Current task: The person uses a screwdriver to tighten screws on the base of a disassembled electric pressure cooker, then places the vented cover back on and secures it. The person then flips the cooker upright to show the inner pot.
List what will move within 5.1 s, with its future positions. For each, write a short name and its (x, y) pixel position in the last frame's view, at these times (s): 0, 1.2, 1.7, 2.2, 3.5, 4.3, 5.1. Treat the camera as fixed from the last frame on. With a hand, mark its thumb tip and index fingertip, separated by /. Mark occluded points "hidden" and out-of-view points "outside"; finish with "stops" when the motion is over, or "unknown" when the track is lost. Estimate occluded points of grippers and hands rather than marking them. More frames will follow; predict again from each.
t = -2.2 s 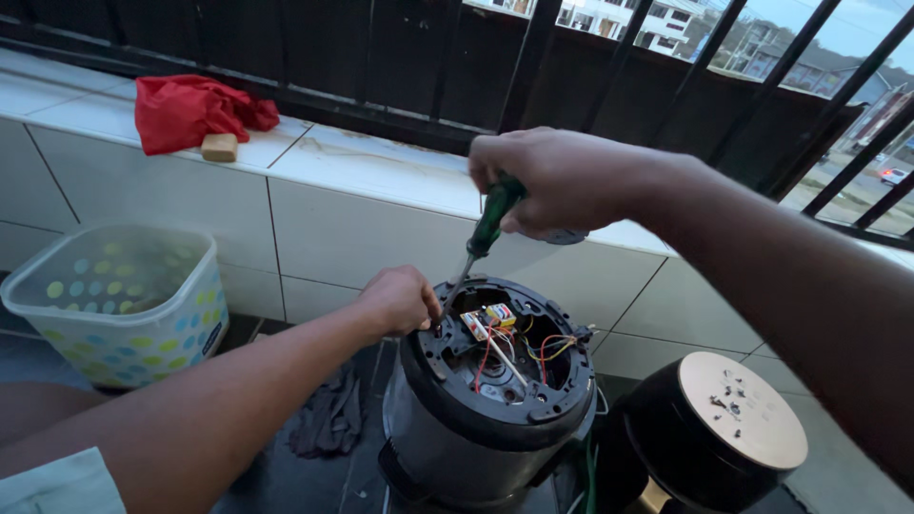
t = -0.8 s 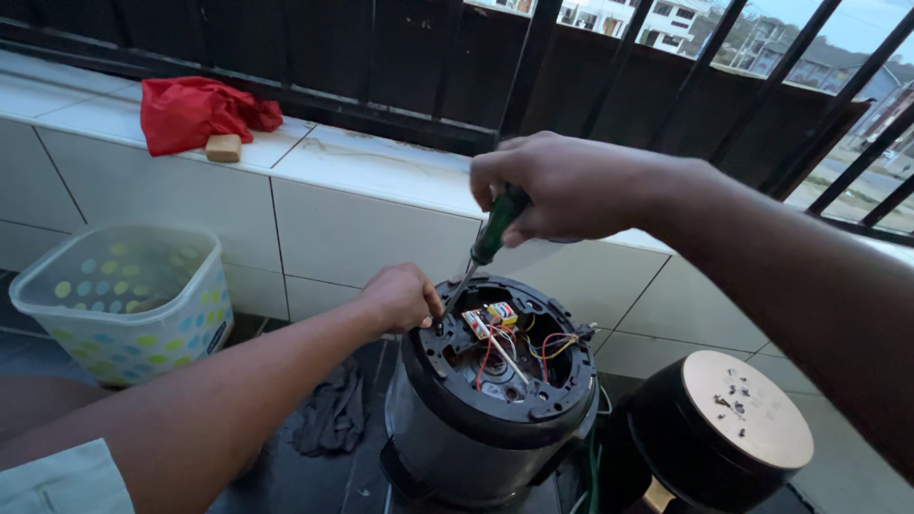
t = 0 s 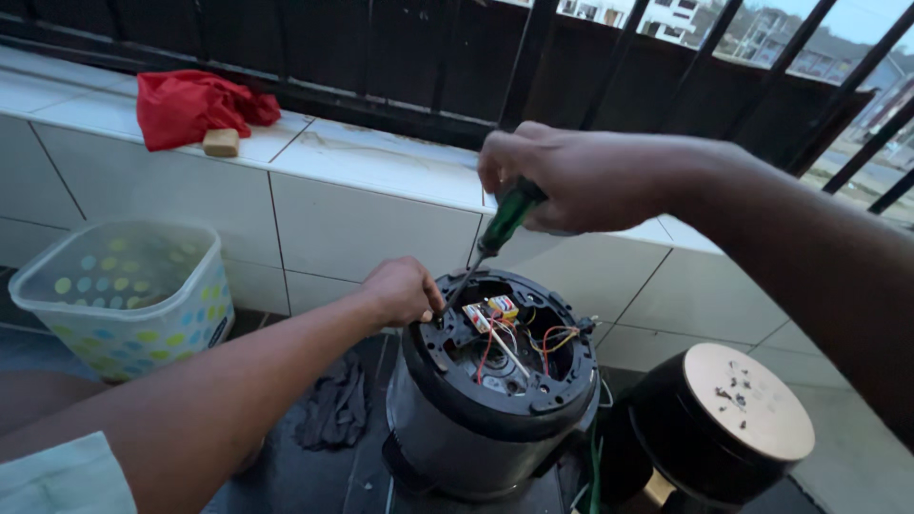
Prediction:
right hand: (488, 232)/(460, 183) (492, 215)/(521, 198) (496, 205)/(513, 175) (472, 223)/(438, 181) (497, 229)/(457, 181) (478, 232)/(470, 166) (510, 234)/(482, 173)

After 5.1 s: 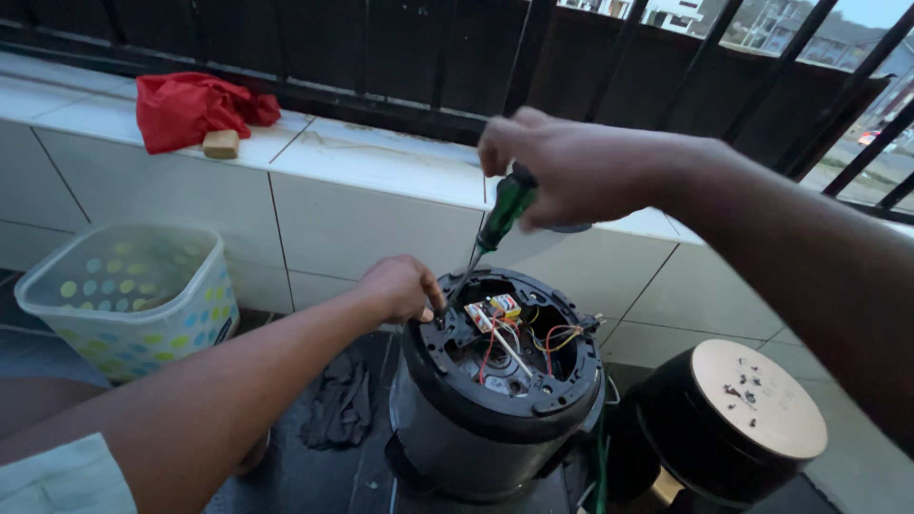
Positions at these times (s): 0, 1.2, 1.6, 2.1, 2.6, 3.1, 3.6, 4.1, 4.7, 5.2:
right hand: (511, 232)/(482, 170) (505, 187)/(520, 170) (511, 197)/(543, 189) (495, 222)/(525, 210) (502, 236)/(508, 212) (498, 239)/(494, 208) (514, 219)/(496, 202) (510, 214)/(531, 169) (490, 193)/(527, 170) (505, 215)/(499, 182)

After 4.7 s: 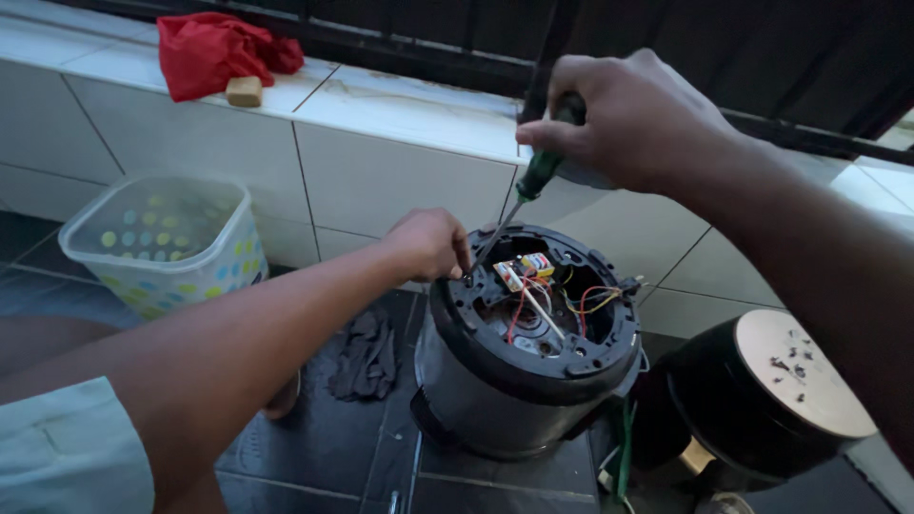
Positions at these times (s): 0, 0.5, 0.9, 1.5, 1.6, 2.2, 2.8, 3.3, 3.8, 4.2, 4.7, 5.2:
green-handled screwdriver: (530, 184) (518, 189) (531, 196) (593, 184) (630, 166) (559, 223) (676, 219) (704, 241) (688, 254) (665, 274) (652, 279) (646, 284)
left hand: (455, 278)/(465, 265) (453, 279)/(462, 266) (452, 278)/(463, 264) (449, 272)/(458, 259) (453, 268)/(459, 255) (555, 185)/(552, 209) (601, 313)/(586, 293) (542, 293)/(543, 280) (535, 301)/(540, 303) (544, 312)/(547, 309) (550, 313)/(553, 305) (573, 316)/(576, 307)
right hand: (525, 142)/(567, 117) (541, 166)/(536, 129) (517, 184)/(562, 140) (617, 138)/(655, 139) (685, 131)/(708, 141) (596, 243)/(587, 233) (638, 273)/(668, 271) (660, 286)/(686, 284) (654, 297)/(665, 305) (632, 324)/(636, 315) (622, 331)/(618, 318) (611, 331)/(607, 317)

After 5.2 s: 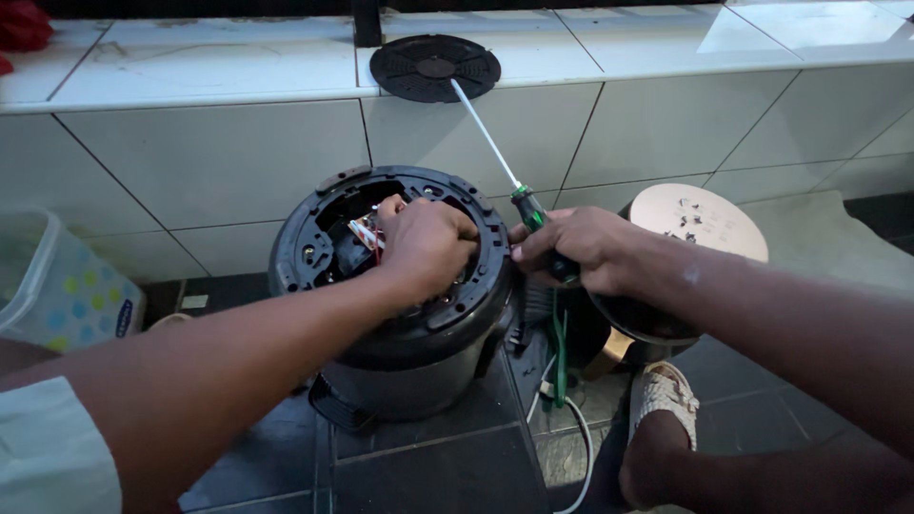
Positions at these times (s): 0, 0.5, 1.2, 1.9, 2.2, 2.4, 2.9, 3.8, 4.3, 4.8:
green-handled screwdriver: (524, 200) (529, 199) (558, 185) (520, 147) (647, 162) (713, 203) (725, 234) (732, 203) stops
round black vented cover: (434, 67) (434, 67) (434, 67) (434, 67) (434, 67) (434, 67) (434, 67) (435, 68) (434, 76) (444, 132)
left hand: (476, 250)/(478, 239) (469, 245)/(458, 181) (462, 242)/(468, 195) (471, 177)/(456, 177) (536, 166)/(529, 176) (612, 175)/(594, 203) (645, 181)/(617, 209) (448, 90)/(455, 130) (431, 104)/(438, 110) (414, 176)/(418, 182)
right hand: (517, 254)/(513, 239) (517, 249)/(510, 237) (548, 236)/(543, 228) (531, 178)/(534, 182) (634, 189)/(648, 197) (685, 218)/(701, 230) (684, 253)/(714, 273) (565, 148)/(577, 153) (510, 127)/(518, 129) (480, 117)/(486, 112)

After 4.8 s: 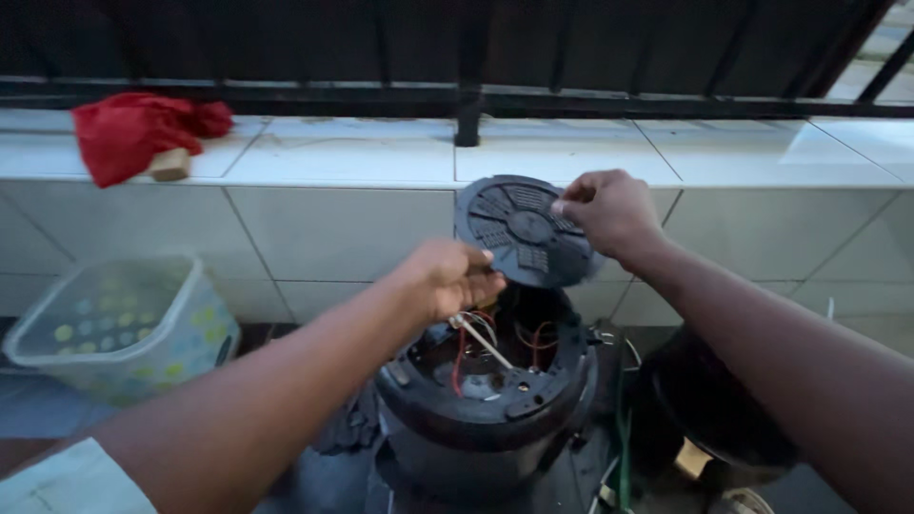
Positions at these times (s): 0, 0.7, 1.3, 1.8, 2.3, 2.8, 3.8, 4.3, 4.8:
round black vented cover: (528, 228) (478, 219) (499, 210) (495, 268) (483, 316) (477, 329) stops
left hand: (488, 253)/(491, 259) (443, 236)/(448, 245) (440, 216)/(451, 212) (425, 254)/(422, 235) (419, 295)/(418, 291) (419, 301)/(400, 292) (480, 338)/(445, 284) (489, 388)/(451, 278) (493, 381)/(450, 276)
right hand: (558, 209)/(563, 205) (551, 185)/(544, 194) (579, 161)/(571, 188) (578, 243)/(571, 252) (560, 293)/(563, 277) (553, 305)/(571, 308) (535, 349)/(542, 282) (561, 355)/(545, 276) (563, 337)/(550, 287)

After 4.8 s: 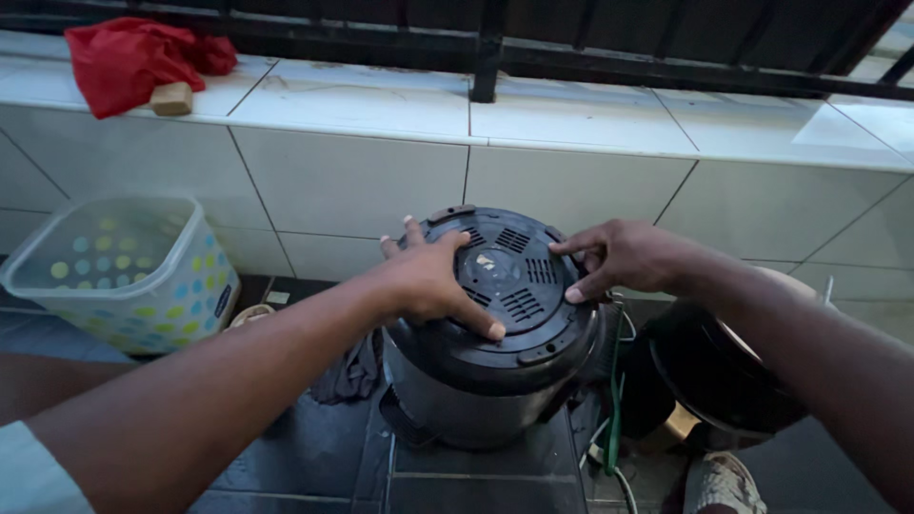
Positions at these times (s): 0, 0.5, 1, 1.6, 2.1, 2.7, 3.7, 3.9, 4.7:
small screw: hidden hidden hidden hidden (590, 267) (517, 325) (506, 337) stops
left hand: (498, 337)/(458, 235) (491, 324)/(467, 236) (493, 322)/(467, 235) (495, 321)/(467, 236) (484, 335)/(503, 268) (485, 328)/(507, 277) (486, 330)/(510, 275) (478, 331)/(508, 266) (451, 256)/(462, 220)
right hand: (567, 300)/(556, 252) (575, 296)/(563, 249) (545, 329)/(544, 251) (553, 263)/(542, 265) (603, 255)/(594, 262) (524, 330)/(519, 319) (510, 345)/(511, 331) stops

